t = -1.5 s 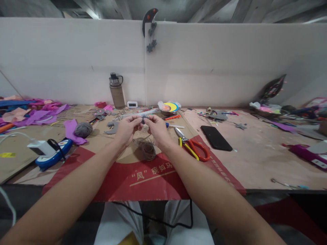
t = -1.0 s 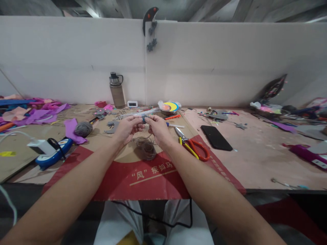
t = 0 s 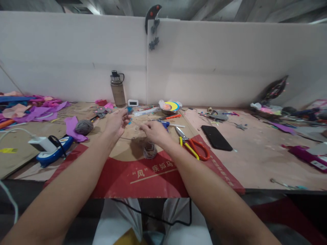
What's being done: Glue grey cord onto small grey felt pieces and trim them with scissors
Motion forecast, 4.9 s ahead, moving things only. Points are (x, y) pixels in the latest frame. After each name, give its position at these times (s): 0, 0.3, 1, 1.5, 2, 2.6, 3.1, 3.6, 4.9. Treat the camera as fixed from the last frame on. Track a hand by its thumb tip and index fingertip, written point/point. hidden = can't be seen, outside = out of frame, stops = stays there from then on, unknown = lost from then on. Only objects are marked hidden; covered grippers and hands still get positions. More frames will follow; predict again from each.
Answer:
blue hot glue gun: (163, 124) (161, 123) (156, 101) (149, 104) stops
right hand: (143, 125)/(141, 131) (161, 123)/(162, 124) (158, 116)/(159, 109) (149, 114)/(148, 109) (147, 116)/(148, 107) stops

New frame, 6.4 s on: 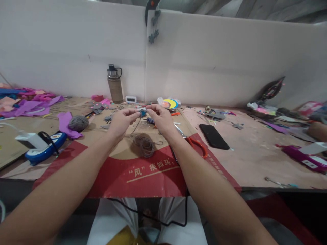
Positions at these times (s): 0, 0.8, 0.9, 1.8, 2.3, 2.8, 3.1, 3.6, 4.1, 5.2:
small blue star piece wrapped with grey cord: (143, 113) (143, 114) (143, 114) (143, 115) (144, 114) (145, 116) (144, 117) (142, 120) (146, 119) (141, 119)
left hand: (141, 113)/(140, 114) (142, 114)/(140, 116) (142, 114)/(140, 114) (144, 116)/(141, 114) (144, 115)/(141, 115) (145, 117)/(143, 116) (144, 115)/(144, 116) (141, 119)/(141, 121) (144, 115)/(144, 120) (140, 117)/(138, 118)
right hand: (147, 109)/(145, 109) (153, 113)/(150, 108) (156, 113)/(152, 110) (147, 114)/(147, 114) (149, 112)/(149, 113) (147, 112)/(146, 113) (148, 113)/(147, 115) (144, 115)/(143, 118) (148, 114)/(147, 117) (144, 116)/(145, 119)

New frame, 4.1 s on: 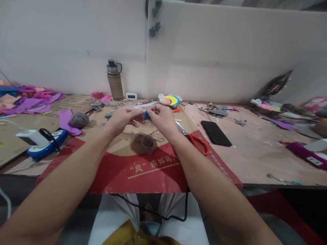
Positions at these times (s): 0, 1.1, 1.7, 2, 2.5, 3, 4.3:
left hand: (145, 111)/(145, 117) (141, 113)/(138, 114) (145, 114)/(142, 114) (143, 112)/(144, 114) (143, 115)/(141, 117) (140, 112)/(138, 114) (142, 113)/(140, 116)
right hand: (149, 110)/(148, 113) (144, 113)/(146, 116) (146, 112)/(148, 112) (148, 112)/(150, 114) (144, 115)/(145, 114) stops

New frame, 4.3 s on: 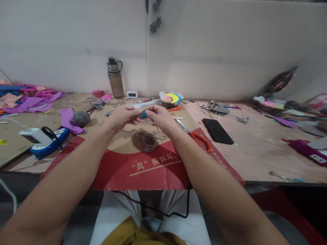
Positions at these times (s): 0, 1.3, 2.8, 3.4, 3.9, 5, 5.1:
small blue star piece wrapped with grey cord: (144, 115) (132, 99) (128, 99) (128, 99) (126, 99) (141, 106) (141, 107)
blue hot glue gun: hidden hidden (148, 97) (150, 97) (151, 95) (168, 118) (168, 118)
left hand: (143, 111)/(141, 114) (129, 98)/(129, 101) (126, 97)/(125, 100) (127, 98)/(125, 100) (124, 98)/(123, 99) (139, 105)/(137, 106) (140, 106)/(137, 107)

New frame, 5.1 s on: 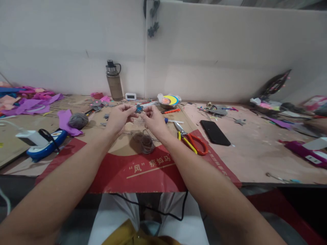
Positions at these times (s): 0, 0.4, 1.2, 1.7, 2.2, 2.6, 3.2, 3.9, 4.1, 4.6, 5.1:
small blue star piece wrapped with grey cord: (139, 109) (141, 111) (141, 114) (143, 114) (142, 117) (140, 116) (143, 116) (140, 114) (140, 114) (143, 115) (138, 115)
left hand: (137, 108)/(135, 109) (141, 110)/(138, 111) (143, 113)/(141, 114) (144, 112)/(143, 113) (143, 116)/(142, 117) (140, 115)/(138, 117) (142, 114)/(142, 114) (141, 114)/(139, 115) (142, 114)/(139, 115) (143, 114)/(143, 116) (138, 115)/(137, 116)

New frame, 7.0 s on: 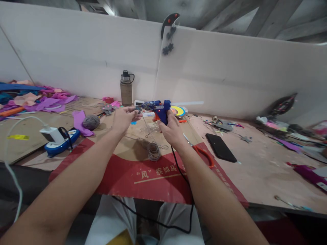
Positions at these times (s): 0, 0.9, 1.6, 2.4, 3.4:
small blue star piece wrapped with grey cord: (138, 110) (139, 110) (139, 110) (140, 110) (144, 113)
left hand: (139, 111)/(138, 110) (141, 111)/(140, 110) (142, 111)/(140, 111) (141, 111)/(140, 111) (146, 114)/(145, 114)

